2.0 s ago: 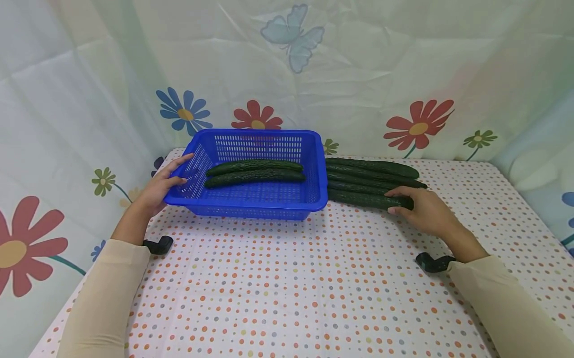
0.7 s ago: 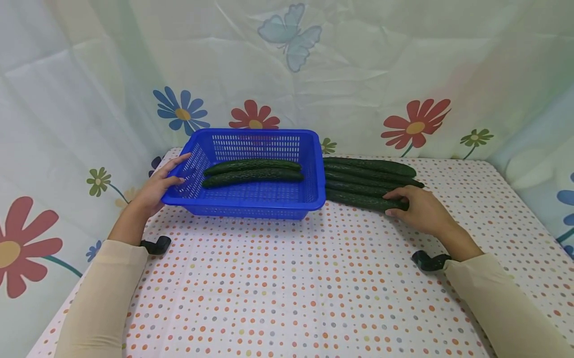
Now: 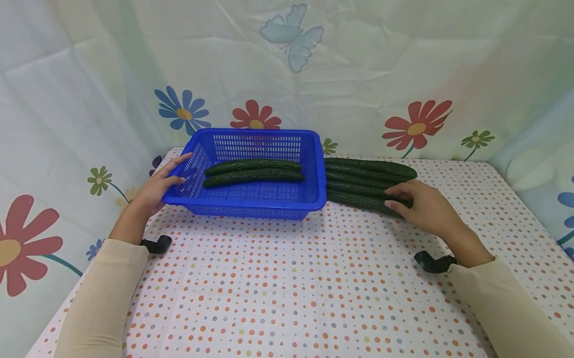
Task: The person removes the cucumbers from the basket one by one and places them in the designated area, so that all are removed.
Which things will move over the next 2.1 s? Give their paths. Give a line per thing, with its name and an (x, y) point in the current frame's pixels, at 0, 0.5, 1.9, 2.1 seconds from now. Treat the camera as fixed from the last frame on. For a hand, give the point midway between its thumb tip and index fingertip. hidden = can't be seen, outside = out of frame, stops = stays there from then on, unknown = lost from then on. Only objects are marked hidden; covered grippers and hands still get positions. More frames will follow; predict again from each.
right hand: (400, 200) (384, 205) (295, 175) (286, 167)

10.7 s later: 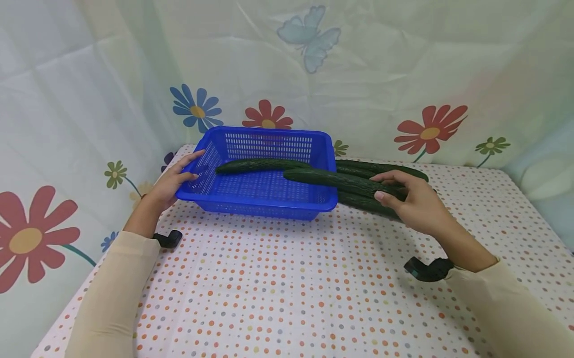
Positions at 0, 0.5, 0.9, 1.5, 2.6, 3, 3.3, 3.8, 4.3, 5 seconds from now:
dark green cucumber: (348, 183) (366, 198) (384, 204) (401, 210) (387, 214) (385, 212) (385, 213) (387, 218) stops
right hand: (387, 187) (404, 202) (424, 211) (444, 218) (409, 218) (408, 214) (408, 216) (407, 222) (407, 222) (407, 204)

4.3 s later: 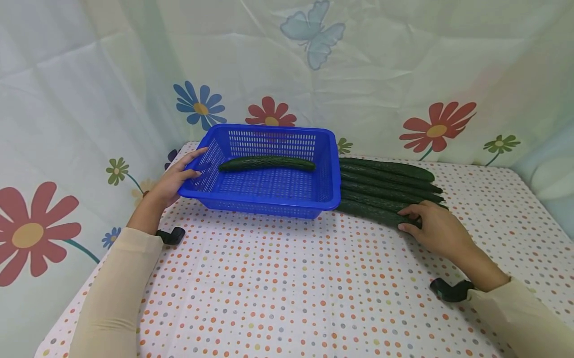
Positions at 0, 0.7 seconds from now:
right hand: (413, 222) (414, 203)

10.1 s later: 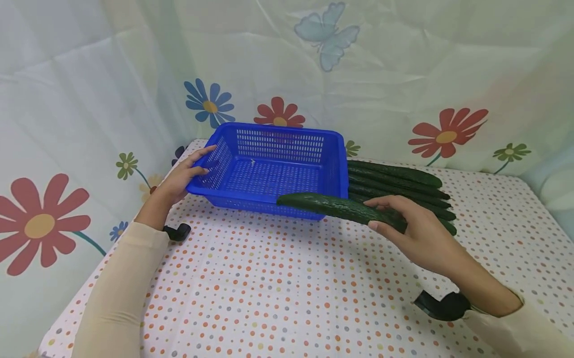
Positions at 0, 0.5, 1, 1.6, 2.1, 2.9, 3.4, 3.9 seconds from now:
curved dark green cucumber: (348, 210) (386, 231) (391, 227) (386, 226) (384, 227) stops
right hand: (380, 214) (421, 238) (426, 234) (419, 231) (418, 234) (417, 238) stops

